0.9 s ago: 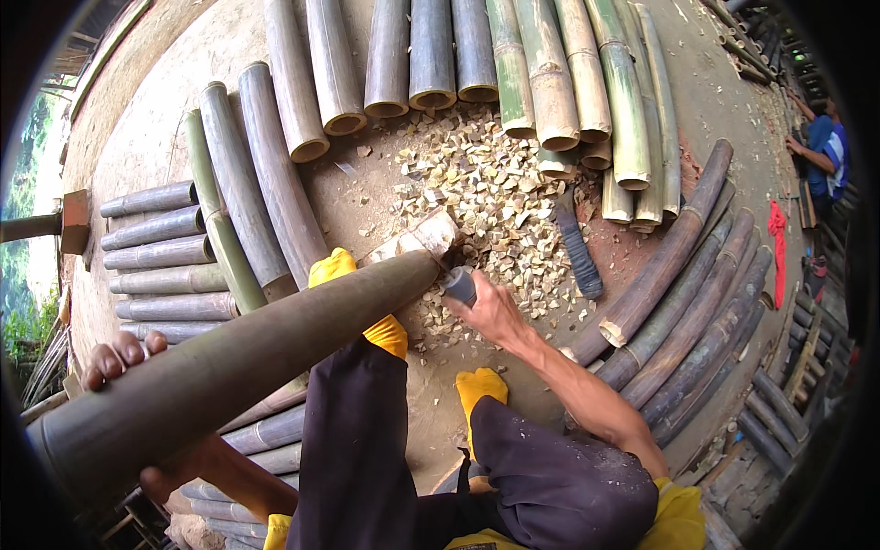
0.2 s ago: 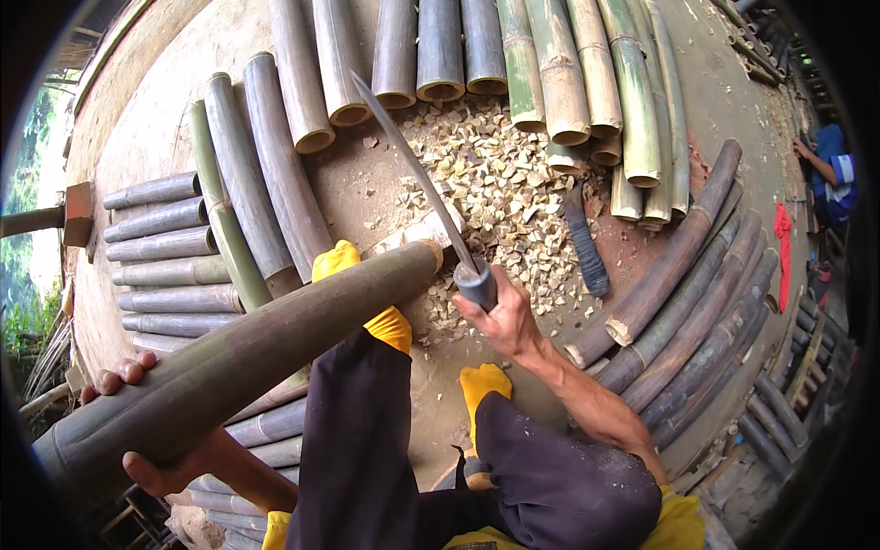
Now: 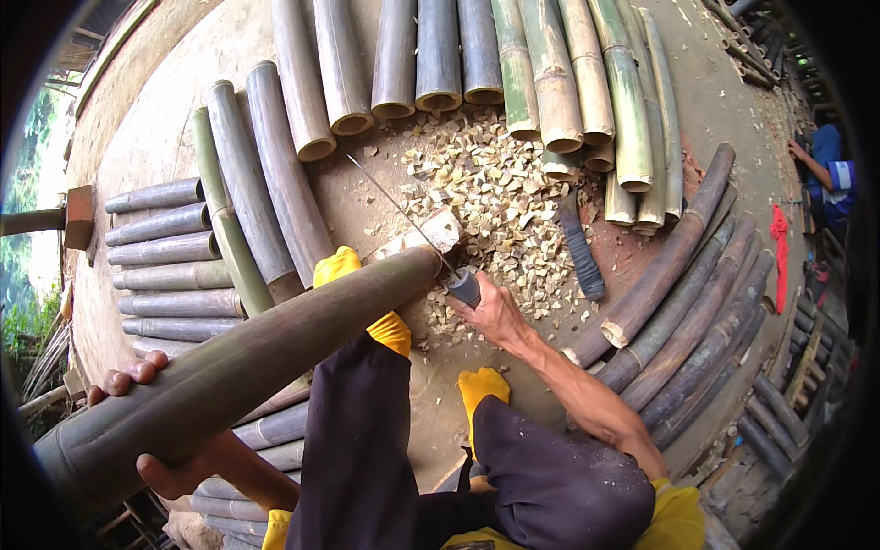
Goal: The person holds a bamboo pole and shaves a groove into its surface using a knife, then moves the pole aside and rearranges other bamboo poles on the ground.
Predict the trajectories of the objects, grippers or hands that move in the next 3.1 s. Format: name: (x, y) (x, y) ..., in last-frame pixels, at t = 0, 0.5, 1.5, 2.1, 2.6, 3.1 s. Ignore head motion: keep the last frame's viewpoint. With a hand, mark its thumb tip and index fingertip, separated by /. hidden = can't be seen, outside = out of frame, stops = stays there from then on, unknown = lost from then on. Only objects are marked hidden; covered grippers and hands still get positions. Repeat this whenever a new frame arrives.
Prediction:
dark brown bamboo pole: (259, 352) (243, 365) (518, 159) (708, 368) (710, 298) (710, 298)
long knife with wrapped handle: (419, 231) (426, 223) (443, 237) stops
green bamboo pole: (223, 217) (223, 217) (223, 217) (223, 217) (223, 217) (198, 298)
left hand: (141, 462)/(98, 379) (137, 477)/(93, 394) (256, 328)/(246, 297) (293, 358)/(286, 340) (262, 331)/(237, 325) (296, 322)/(278, 316)
right hand: (451, 299)/(469, 286) (449, 288)/(461, 286) (563, 415)/(593, 368) (659, 434)/(669, 439) (689, 366)/(702, 345) (494, 315)/(504, 271)

